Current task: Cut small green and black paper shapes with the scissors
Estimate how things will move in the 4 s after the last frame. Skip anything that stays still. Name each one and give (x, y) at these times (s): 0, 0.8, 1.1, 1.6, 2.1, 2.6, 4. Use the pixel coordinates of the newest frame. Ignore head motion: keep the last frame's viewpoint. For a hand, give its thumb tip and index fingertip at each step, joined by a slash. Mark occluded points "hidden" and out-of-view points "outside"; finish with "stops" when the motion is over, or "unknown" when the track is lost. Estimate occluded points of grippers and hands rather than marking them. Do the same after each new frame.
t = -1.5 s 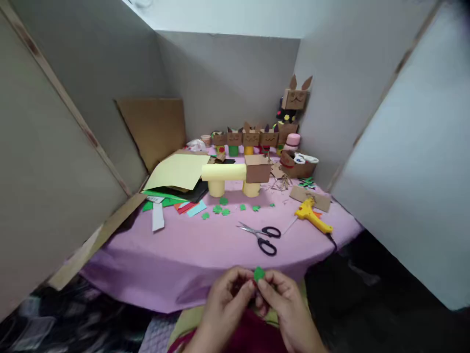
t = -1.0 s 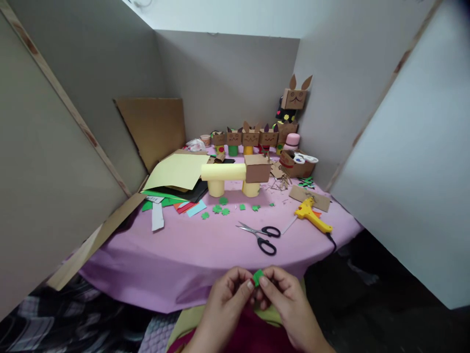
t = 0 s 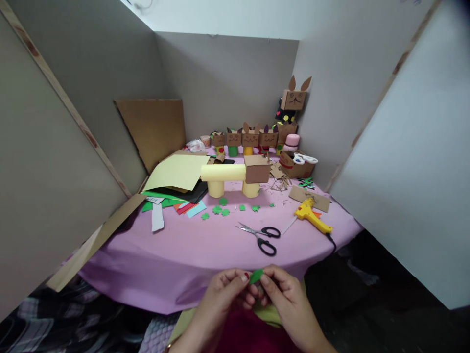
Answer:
green paper piece: (256, 277) (255, 286) (256, 286) (259, 278) (259, 279) (255, 279) (255, 277)
left hand: (253, 275)/(256, 289) (255, 281)/(253, 294) (258, 283)/(256, 295) (260, 282)/(260, 284) (258, 287)/(262, 278) (255, 274)/(260, 281) (253, 275)/(257, 274)
right hand: (260, 275)/(254, 287) (259, 282)/(255, 300) (259, 280)/(256, 290) (259, 278)/(253, 281) (259, 279)/(248, 278) (260, 276)/(246, 276) (263, 275)/(259, 272)

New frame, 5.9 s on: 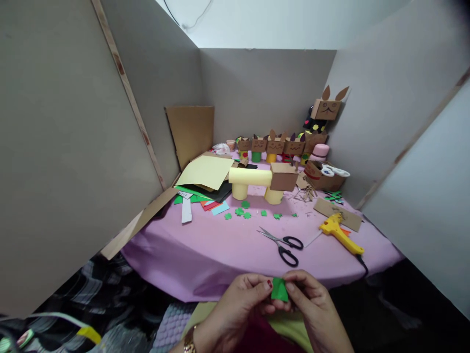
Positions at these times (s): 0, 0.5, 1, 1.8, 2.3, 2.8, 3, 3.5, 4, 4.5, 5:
green paper piece: (279, 289) (278, 288) (278, 285) (267, 279) (275, 291) (274, 285) (268, 283) (270, 278) (269, 279) (267, 278) (262, 274)
left hand: (279, 283)/(286, 295) (273, 283)/(282, 293) (275, 287)/(283, 287) (264, 274)/(260, 274) (273, 281)/(272, 276) (273, 287)/(271, 273) (266, 280)/(265, 267) (268, 276)/(263, 264) (270, 280)/(263, 266) (259, 286)/(253, 272) (268, 276)/(267, 284)
right hand: (285, 284)/(283, 281) (283, 280)/(281, 281) (287, 280)/(283, 273) (271, 289)/(276, 266) (279, 280)/(278, 291) (277, 280)/(278, 288) (270, 286)/(272, 293) (278, 275)/(275, 292) (275, 279)/(275, 288) (270, 276)/(275, 289) (280, 283)/(267, 278)

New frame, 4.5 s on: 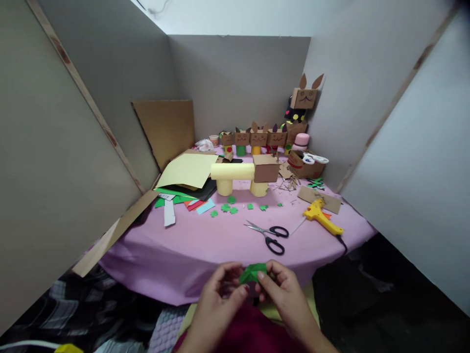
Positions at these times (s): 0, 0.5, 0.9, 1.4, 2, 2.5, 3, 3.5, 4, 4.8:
green paper piece: (253, 274) (247, 270) (249, 280) (252, 278) (244, 270) (241, 264) (236, 258) (232, 250) (231, 252) (235, 255)
black-handled scissors: (267, 234) (267, 234) (267, 234) (267, 234) (266, 233) (269, 232) (273, 277) (262, 302) (262, 302) (264, 298)
left hand: (244, 283)/(239, 269) (253, 272)/(253, 279) (255, 278)/(260, 278) (252, 275)/(252, 283) (248, 267)/(243, 276) (245, 263)/(241, 271) (234, 261)/(237, 258) (234, 251)/(233, 255) (234, 251)/(231, 255) (239, 253)/(238, 263)
right hand: (255, 271)/(262, 283) (264, 277)/(252, 274) (254, 275)/(255, 280) (256, 275)/(256, 287) (278, 242)/(272, 234) (278, 241)/(271, 231) (276, 294)/(262, 269) (275, 315)/(247, 313) (275, 312)/(247, 310) (277, 302)/(250, 305)

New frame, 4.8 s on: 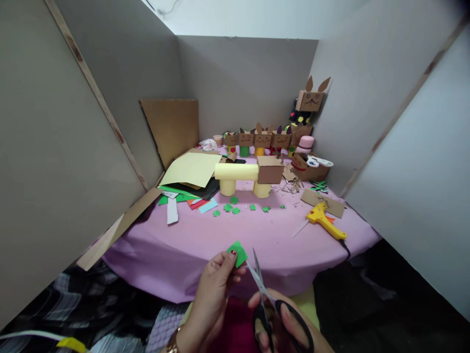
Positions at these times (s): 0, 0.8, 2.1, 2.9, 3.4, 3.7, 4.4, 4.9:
green paper piece: (237, 254) (245, 258) (252, 262) (254, 266) (246, 257) (248, 256) (257, 251) (267, 278)
black-handled scissors: (266, 298) (271, 295) (278, 297) (279, 290) (273, 233) stops
left hand: (241, 252)/(240, 262) (247, 254)/(248, 267) (255, 262)/(254, 280) (257, 265)/(256, 282) (251, 257)/(246, 269) (253, 259)/(247, 264) (235, 238)/(234, 229) (253, 284)/(268, 283)
right hand: (279, 303)/(251, 305) (286, 298)/(258, 306) (286, 297)/(267, 312) (287, 291)/(267, 306) (282, 244)/(274, 234) (259, 259)/(259, 264) (261, 251)/(262, 267) (268, 268)/(270, 282)

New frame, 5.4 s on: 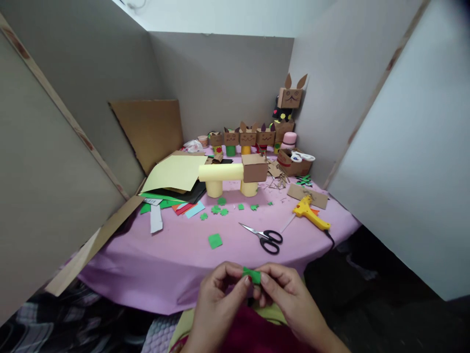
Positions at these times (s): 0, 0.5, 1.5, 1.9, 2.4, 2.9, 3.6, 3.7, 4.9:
green paper piece: (253, 276) (252, 272) (250, 274) (251, 272) (252, 272) (251, 276) (257, 274) (254, 283) (253, 293)
left hand: (251, 277)/(245, 282) (249, 276)/(249, 283) (251, 275)/(251, 297) (248, 275)/(249, 294) (251, 278)/(253, 298) (252, 282)/(252, 304) (240, 281)/(245, 283) (244, 291)/(252, 280) (245, 302)/(258, 302)
right hand: (257, 273)/(251, 290) (253, 274)/(255, 288) (253, 272)/(255, 290) (252, 276)/(254, 295) (252, 274)/(253, 287) (253, 271)/(258, 282) (258, 270)/(261, 283) (255, 276)/(259, 289) (253, 284)/(256, 302)

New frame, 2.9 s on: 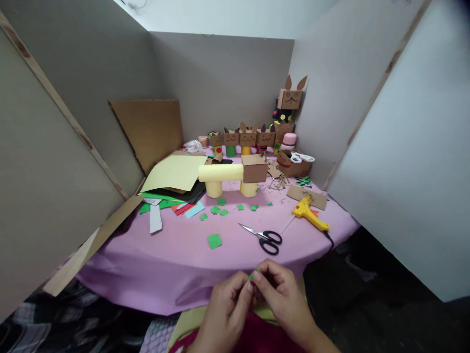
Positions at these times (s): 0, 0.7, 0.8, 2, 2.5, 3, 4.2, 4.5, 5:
green paper piece: (252, 277) (257, 274) (254, 284) (253, 293) (252, 292) (252, 289) (254, 288) (252, 284) (251, 289)
left hand: (253, 282)/(253, 304) (241, 281)/(246, 283) (244, 291)/(253, 281) (245, 302)/(259, 302) (248, 300)/(254, 303) (248, 294)/(247, 304) (253, 284)/(252, 292) (249, 284)/(248, 300) (250, 289)/(248, 307)
right hand: (254, 271)/(259, 283) (258, 271)/(261, 284) (256, 276)/(259, 289) (254, 284)/(257, 302) (253, 286)/(255, 304) (257, 289)/(253, 307) (256, 284)/(255, 302) (254, 290)/(254, 301) (252, 289)/(255, 300)

